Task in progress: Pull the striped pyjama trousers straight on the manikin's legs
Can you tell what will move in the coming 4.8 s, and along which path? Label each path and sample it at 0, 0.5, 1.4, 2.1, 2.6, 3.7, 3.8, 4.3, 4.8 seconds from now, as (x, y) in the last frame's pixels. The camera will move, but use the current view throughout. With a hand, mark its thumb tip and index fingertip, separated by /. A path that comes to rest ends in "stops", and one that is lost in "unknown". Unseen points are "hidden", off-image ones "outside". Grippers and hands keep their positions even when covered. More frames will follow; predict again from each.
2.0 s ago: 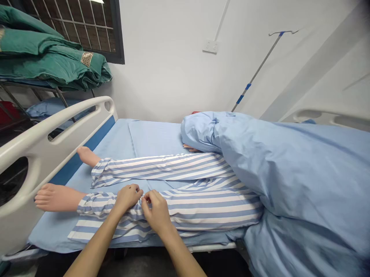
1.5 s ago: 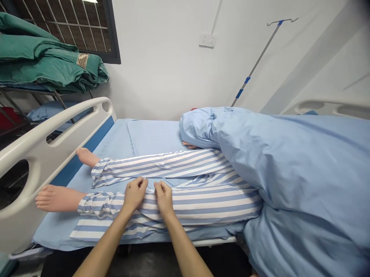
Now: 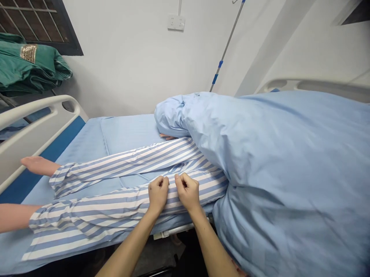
blue and white striped pyjama trousers: (142, 200) (152, 199) (149, 202) (132, 205) (120, 208) (129, 206) (130, 205) (129, 203) (133, 203)
left hand: (167, 177)/(166, 188) (190, 172)/(190, 182) (130, 183)/(128, 193) (73, 188)/(67, 199) (67, 190)/(62, 202) (73, 190)/(69, 202) (73, 189)/(68, 203) (86, 183)/(82, 196) (104, 181)/(101, 195)
right hand: (175, 178)/(180, 189) (201, 176)/(205, 187) (205, 170)/(210, 179) (128, 165)/(136, 174) (66, 194)/(74, 202) (71, 192)/(77, 203) (74, 191)/(81, 201) (95, 187)/(101, 197) (113, 180)/(115, 192)

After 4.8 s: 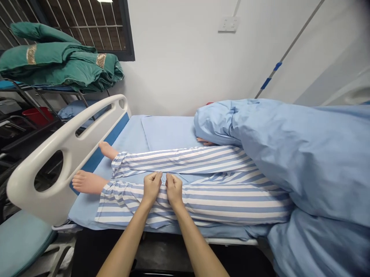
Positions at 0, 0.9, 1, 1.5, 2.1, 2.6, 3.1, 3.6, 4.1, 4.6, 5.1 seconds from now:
blue and white striped pyjama trousers: (188, 199) (194, 198) (196, 198) (191, 199) (201, 199) (201, 198) (204, 199) (200, 200) (195, 201) (189, 198) (187, 198)
left hand: (160, 172)/(157, 183) (191, 178)/(184, 188) (193, 179)/(187, 190) (209, 181)/(206, 192) (236, 188)/(232, 199) (252, 189)/(247, 201) (267, 191)/(263, 202) (261, 195)/(256, 204) (133, 176)/(126, 182) (129, 178)/(128, 179) (118, 172)/(114, 176)
right hand: (169, 173)/(170, 184) (198, 181)/(202, 194) (199, 182)/(204, 194) (225, 182)/(224, 194) (251, 187)/(250, 199) (265, 190)/(264, 202) (288, 189)/(279, 200) (281, 183)/(275, 194) (272, 181)/(271, 194) (267, 182)/(269, 192) (268, 183)/(269, 193)

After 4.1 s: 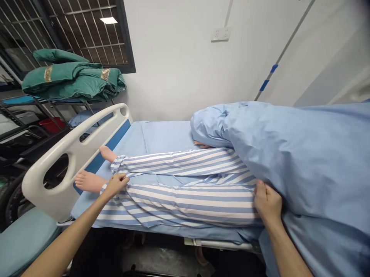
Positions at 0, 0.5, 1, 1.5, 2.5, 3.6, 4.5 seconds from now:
blue and white striped pyjama trousers: (182, 200) (178, 198) (177, 197) (173, 200) (157, 196) (168, 195) (172, 196)
left hand: (128, 178)/(121, 182) (125, 180)/(124, 180) (116, 174)/(112, 178) (118, 171)/(115, 176) (121, 174)/(119, 182) (126, 174)/(122, 182) (145, 175)/(141, 184)
right hand: (257, 181)/(257, 193) (253, 182)/(255, 192) (255, 183)/(256, 193) (246, 181)/(249, 190) (116, 174)/(118, 183) (128, 174)/(128, 184) (150, 174)/(150, 185)

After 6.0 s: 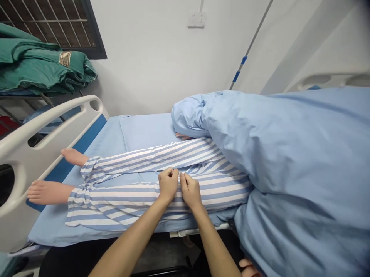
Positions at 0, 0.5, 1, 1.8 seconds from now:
left hand: (175, 173)/(172, 183) (203, 179)/(199, 191) (222, 181)/(220, 190) (119, 177)/(118, 180)
right hand: (180, 177)/(182, 187) (209, 180)/(208, 191) (233, 172)/(231, 184) (230, 170)/(231, 181)

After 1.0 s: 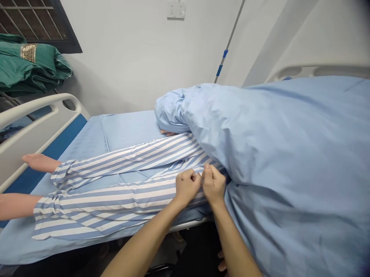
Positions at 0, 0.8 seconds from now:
left hand: (198, 175)/(195, 185) (95, 180)/(95, 184)

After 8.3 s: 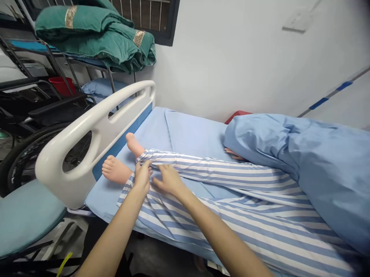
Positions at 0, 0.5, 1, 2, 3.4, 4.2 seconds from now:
blue and white striped pyjama trousers: (217, 212) (230, 227) outside (228, 228) hidden (232, 232)
manikin's leg with bare foot: (117, 171) (108, 173) hidden (110, 171) hidden (110, 185)
left hand: (151, 165)/(146, 160) (132, 192)/(122, 188) unknown
right hand: (154, 179)/(156, 168) (152, 212)/(156, 187) (287, 148)/(278, 113) (154, 210)/(159, 188) unknown

